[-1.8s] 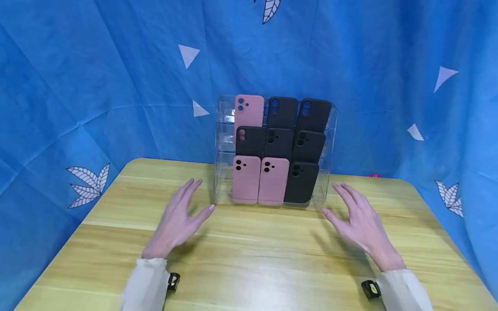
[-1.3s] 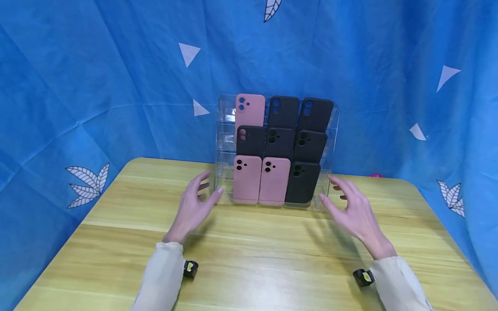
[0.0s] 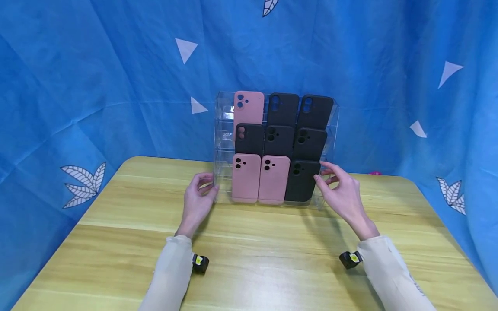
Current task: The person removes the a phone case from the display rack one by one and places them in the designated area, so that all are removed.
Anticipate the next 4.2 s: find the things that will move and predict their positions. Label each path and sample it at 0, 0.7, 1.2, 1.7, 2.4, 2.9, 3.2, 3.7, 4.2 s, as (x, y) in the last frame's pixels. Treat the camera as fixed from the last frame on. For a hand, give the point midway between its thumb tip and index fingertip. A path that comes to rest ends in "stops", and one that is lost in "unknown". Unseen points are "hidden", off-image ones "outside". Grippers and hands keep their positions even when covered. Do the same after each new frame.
black phone case: (302, 181) (302, 183) (303, 180) (311, 171) (305, 183) (289, 198) (280, 206) (269, 217) (258, 222)
right hand: (318, 169) (318, 170) (320, 169) (329, 160) (326, 170) (309, 182) (299, 189) (284, 196) (272, 200)

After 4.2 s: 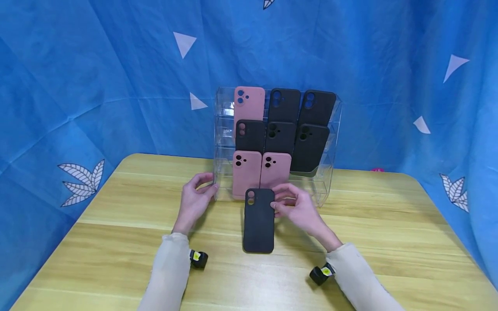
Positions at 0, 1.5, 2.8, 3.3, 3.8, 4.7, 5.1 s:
black phone case: (259, 220) (241, 228) stops
right hand: (273, 198) (253, 208) (259, 202) (274, 184) (290, 170) (288, 161) (288, 163)

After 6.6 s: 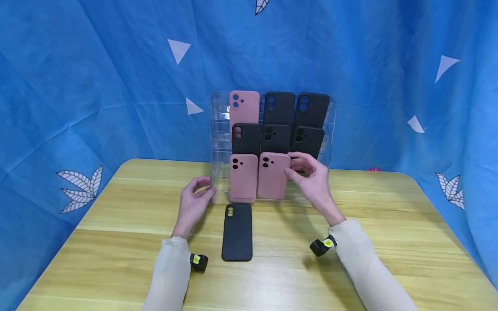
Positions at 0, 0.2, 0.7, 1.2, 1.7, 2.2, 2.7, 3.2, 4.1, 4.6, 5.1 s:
pink phone case: (274, 176) (276, 172) (275, 178) (275, 187) (276, 193) (274, 202) (273, 210) (272, 219) (268, 227) stops
right hand: (289, 162) (292, 159) (291, 163) (290, 170) (290, 175) (288, 182) (287, 189) (283, 196) (278, 205) (276, 209) (276, 210)

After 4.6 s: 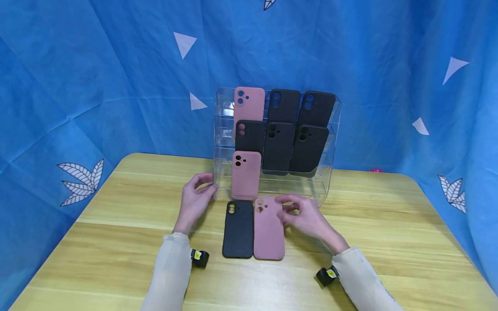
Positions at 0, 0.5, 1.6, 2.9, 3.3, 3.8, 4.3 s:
right hand: (278, 208) (278, 209) (278, 202) (267, 169) (263, 164) (260, 162) (259, 165)

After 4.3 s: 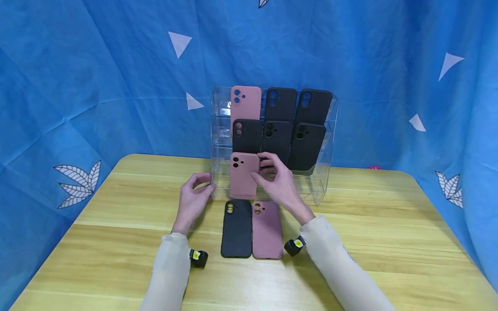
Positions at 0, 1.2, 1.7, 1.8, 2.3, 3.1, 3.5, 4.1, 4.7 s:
pink phone case: (244, 176) (250, 171) (256, 177) (257, 179) (265, 189) (278, 200) (282, 205) (291, 212) (297, 220)
right hand: (256, 164) (264, 158) (271, 159) (272, 161) (278, 168) (289, 178) (293, 182) (302, 188) (307, 196)

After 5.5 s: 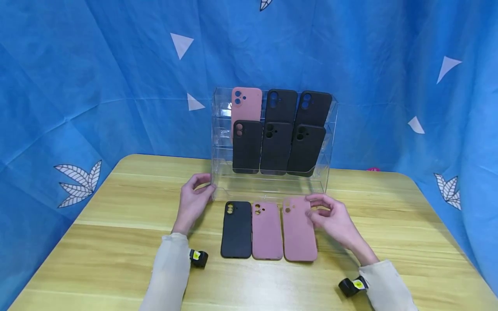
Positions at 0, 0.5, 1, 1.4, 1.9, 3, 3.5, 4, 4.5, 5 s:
right hand: (307, 206) (305, 208) (304, 211) (303, 213) (304, 210) (313, 185) (321, 163) (324, 149) (323, 136) (320, 134)

